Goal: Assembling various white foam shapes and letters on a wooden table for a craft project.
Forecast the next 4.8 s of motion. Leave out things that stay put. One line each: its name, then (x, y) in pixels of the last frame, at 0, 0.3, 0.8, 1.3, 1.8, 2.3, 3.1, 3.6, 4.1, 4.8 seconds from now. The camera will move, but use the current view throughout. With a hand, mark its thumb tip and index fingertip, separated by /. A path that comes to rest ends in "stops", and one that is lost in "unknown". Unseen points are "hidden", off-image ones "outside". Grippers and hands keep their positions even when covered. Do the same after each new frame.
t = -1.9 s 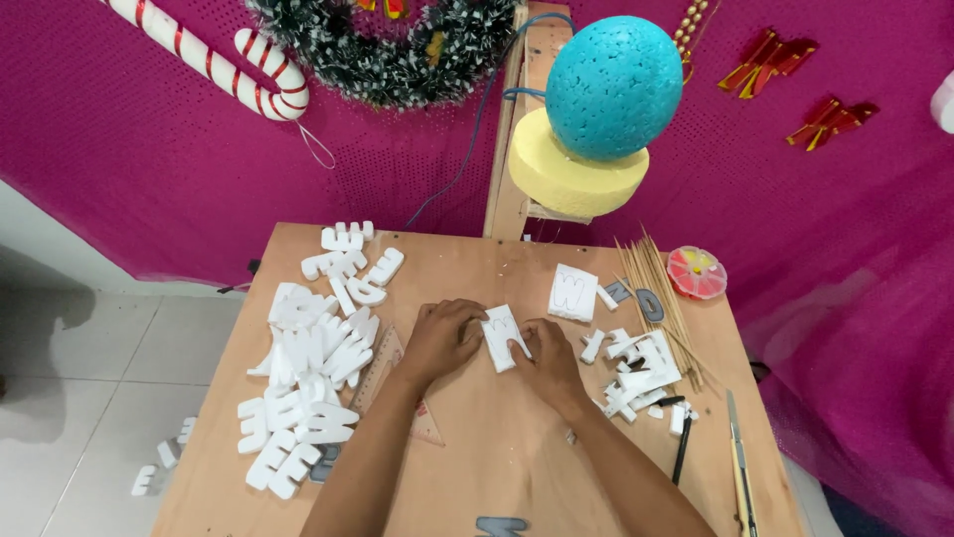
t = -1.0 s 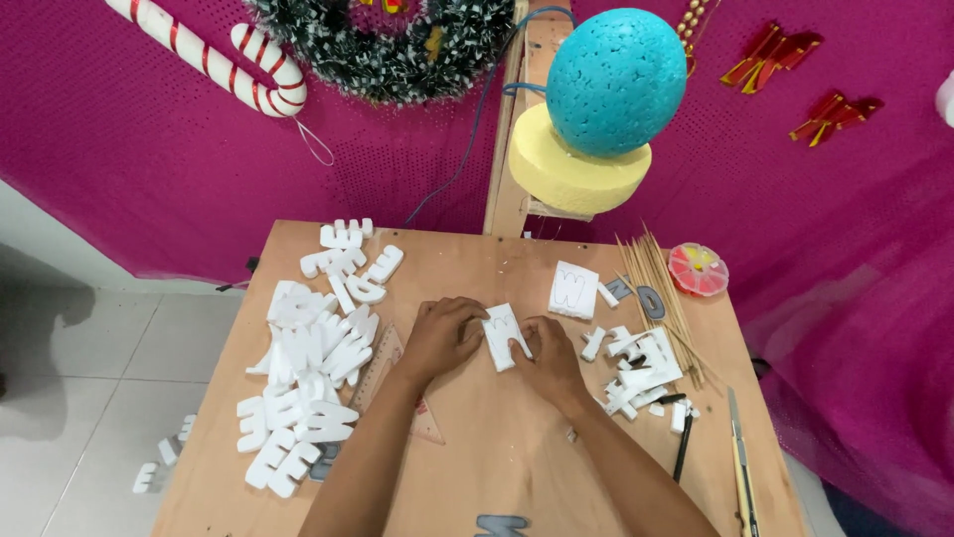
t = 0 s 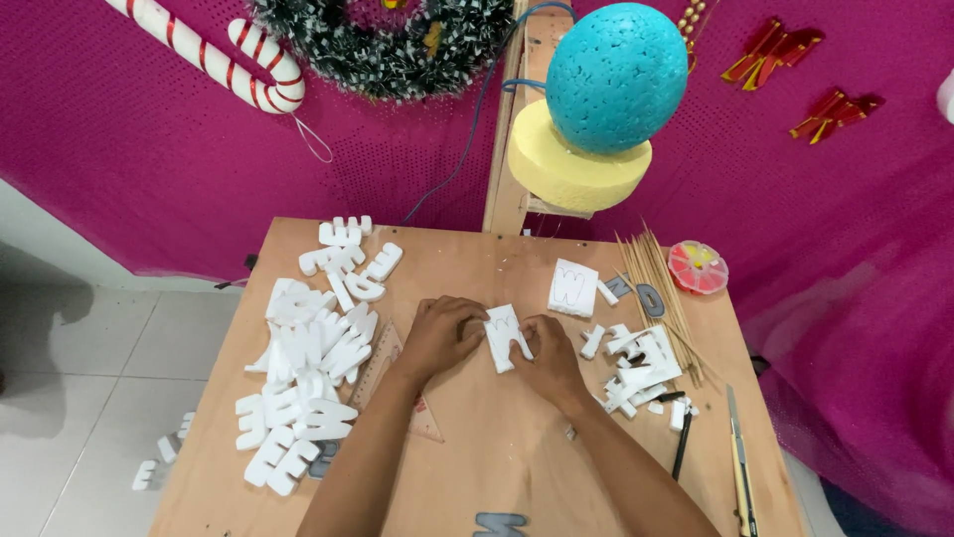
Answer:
right hand: (513, 346)/(523, 333) (514, 348)/(524, 336) (515, 350)/(524, 337) (518, 349)/(523, 328) (518, 350)/(524, 326) (520, 350)/(524, 327) (520, 350)/(524, 335) (516, 373)/(525, 330) stops

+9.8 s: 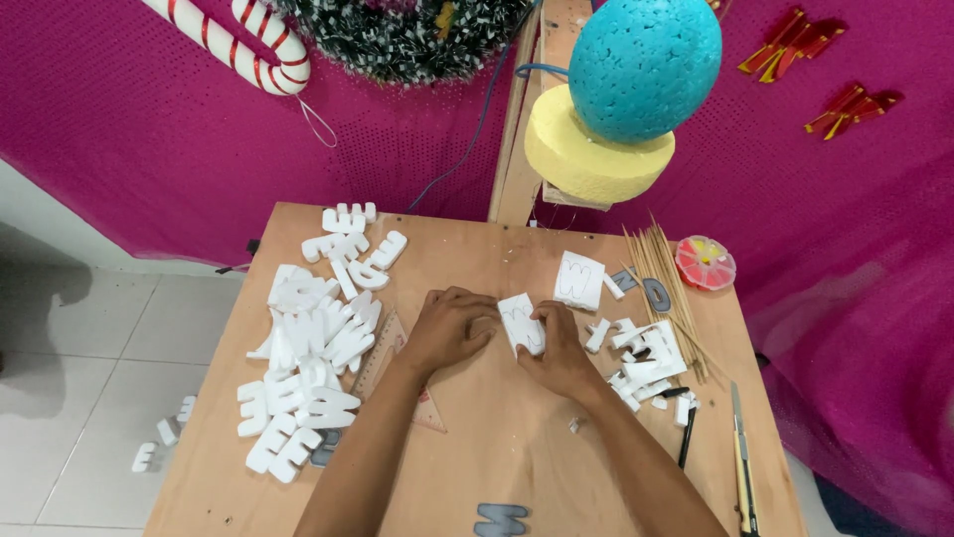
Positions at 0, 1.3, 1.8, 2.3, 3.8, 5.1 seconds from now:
left hand: (487, 338)/(498, 319) (489, 342)/(501, 322) (485, 331)/(496, 320) (485, 329)/(494, 320) (477, 334)/(502, 293) (476, 331)/(503, 294)
right hand: (523, 350)/(535, 321) (515, 348)/(534, 319) (517, 345)/(539, 319) (518, 344)/(539, 319) (520, 342)/(540, 319) (532, 368)/(534, 321)

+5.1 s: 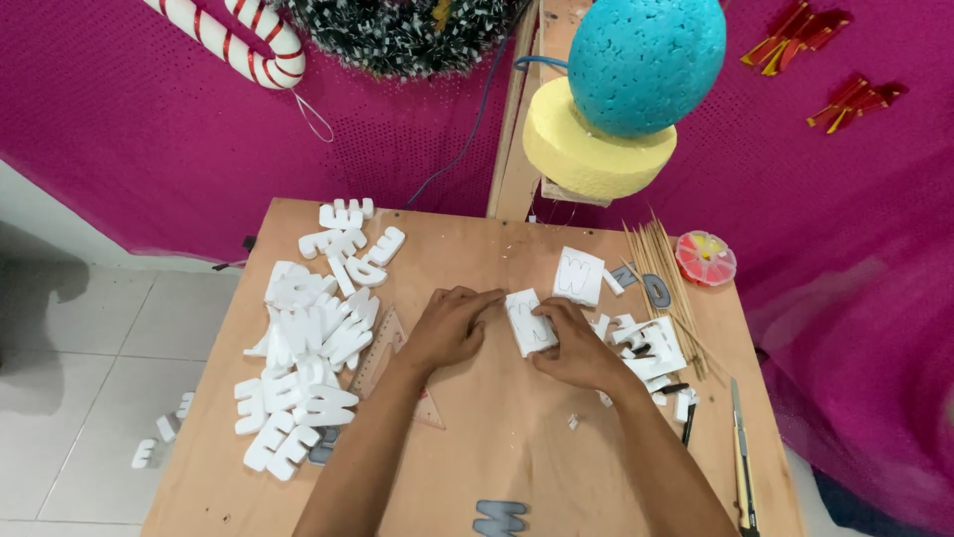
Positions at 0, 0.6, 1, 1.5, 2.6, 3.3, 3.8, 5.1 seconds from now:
left hand: (476, 328)/(502, 291) (476, 328)/(503, 293) (476, 328)/(503, 292) (511, 358)/(508, 282) (518, 354)/(509, 282) (515, 353)/(506, 282) (516, 350)/(507, 282) (514, 345)/(504, 279)
right hand: (532, 365)/(533, 318) (531, 362)/(532, 318) (531, 362)/(531, 317) (530, 360)/(531, 315) (543, 346)/(531, 310) (537, 344)/(529, 309) (537, 343)/(530, 307) (535, 337)/(535, 301)

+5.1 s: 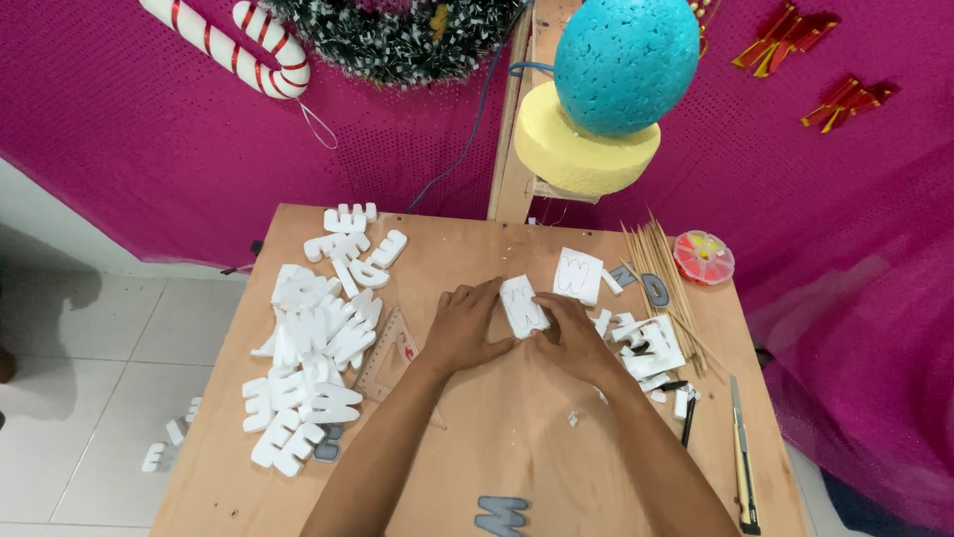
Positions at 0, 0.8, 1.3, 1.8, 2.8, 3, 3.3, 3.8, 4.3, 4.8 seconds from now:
white foam block with traced letter: (523, 306) (522, 303) (520, 302) (518, 300) (517, 295) (516, 295) (515, 295) (512, 292) stops

